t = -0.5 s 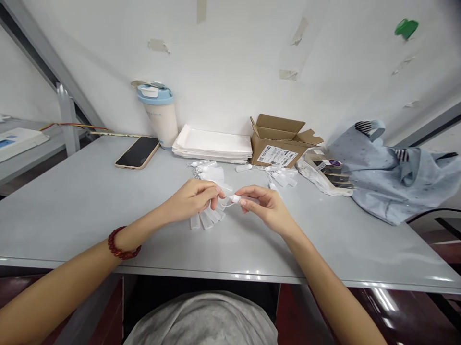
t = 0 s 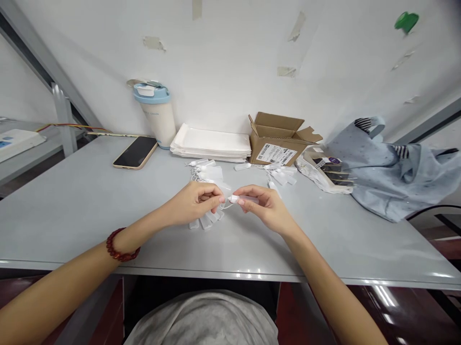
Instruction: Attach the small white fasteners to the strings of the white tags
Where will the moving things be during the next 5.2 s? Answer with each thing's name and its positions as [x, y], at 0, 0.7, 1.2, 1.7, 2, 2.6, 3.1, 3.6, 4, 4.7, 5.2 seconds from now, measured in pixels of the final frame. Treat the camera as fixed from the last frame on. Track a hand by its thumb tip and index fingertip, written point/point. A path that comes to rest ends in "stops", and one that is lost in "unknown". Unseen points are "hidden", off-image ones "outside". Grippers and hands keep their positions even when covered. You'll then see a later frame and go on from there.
white tag with string: [237, 199] [236, 203] [238, 200] [235, 203] [231, 187] [205, 165] stops
white tag with string: [274, 188] [274, 188] [274, 188] [274, 188] [274, 188] [274, 187] [262, 186] [243, 195] [242, 195] [239, 197] [239, 197]
left hand: [224, 199]/[222, 207] [222, 202]/[219, 216] [222, 196]/[220, 207] [224, 203]/[224, 211] [214, 182]/[210, 191] [198, 162]/[195, 176] [196, 164]/[191, 179] [219, 189]/[219, 194] [222, 192]/[222, 201] [225, 194]/[223, 205] [225, 195]/[222, 206]
right hand: [237, 201]/[233, 197] [237, 203]/[231, 204] [240, 200]/[232, 198] [235, 203]/[229, 202] [245, 189]/[238, 188] [268, 184]/[271, 182] [261, 188]/[259, 190] [246, 195]/[239, 197] [245, 195]/[236, 198] stops

